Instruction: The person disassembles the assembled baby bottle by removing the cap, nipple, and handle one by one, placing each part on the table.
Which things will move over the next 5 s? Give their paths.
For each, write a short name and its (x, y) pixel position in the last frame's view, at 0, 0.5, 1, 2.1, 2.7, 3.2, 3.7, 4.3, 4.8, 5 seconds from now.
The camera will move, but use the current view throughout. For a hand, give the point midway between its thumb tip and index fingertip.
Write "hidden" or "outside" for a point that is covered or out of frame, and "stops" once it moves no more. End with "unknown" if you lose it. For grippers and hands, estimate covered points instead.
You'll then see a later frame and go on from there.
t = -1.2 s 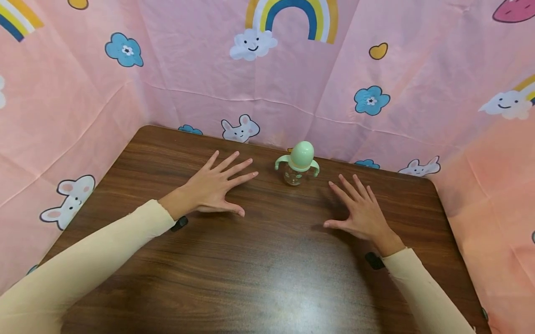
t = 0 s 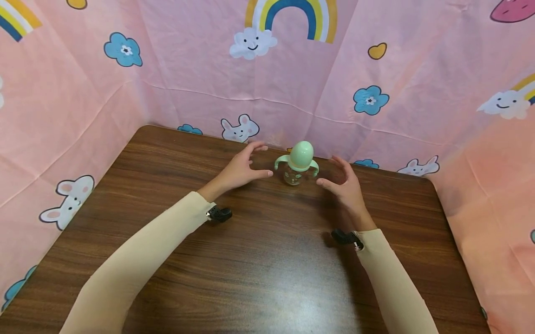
left hand: (261, 157) (281, 160) (290, 159) (286, 163) (285, 165) (287, 166) stops
right hand: (318, 167) (297, 158) (293, 155) (289, 159) (287, 159) (287, 154) stops

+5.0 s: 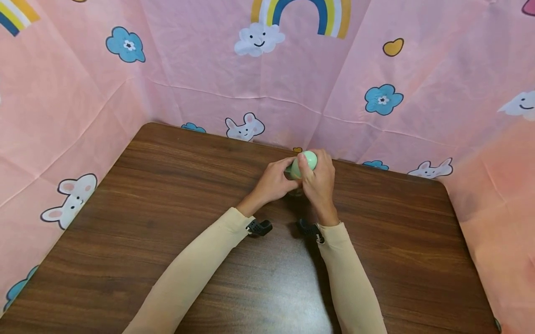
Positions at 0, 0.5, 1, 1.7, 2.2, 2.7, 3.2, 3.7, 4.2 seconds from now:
right hand: (294, 155) (295, 154) (295, 153) (301, 168) (299, 167) (298, 167) (298, 167) (299, 165) (304, 161)

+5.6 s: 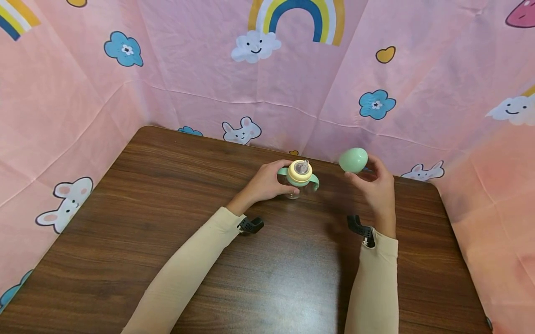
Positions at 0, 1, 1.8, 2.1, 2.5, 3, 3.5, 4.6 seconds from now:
mint green bottle cap: (353, 161) (348, 175) (346, 181) stops
right hand: (345, 164) (342, 177) (341, 183) (341, 183) (341, 184) (339, 186) (339, 187) (334, 172)

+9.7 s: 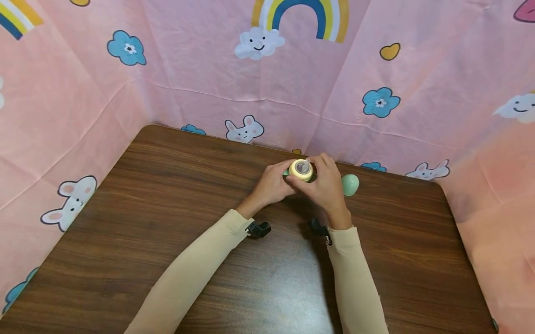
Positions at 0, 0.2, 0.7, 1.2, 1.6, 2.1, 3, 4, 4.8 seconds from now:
left hand: (293, 174) (292, 174) (291, 175) (294, 176) (291, 175) (293, 177) (294, 189) (293, 186) (289, 176)

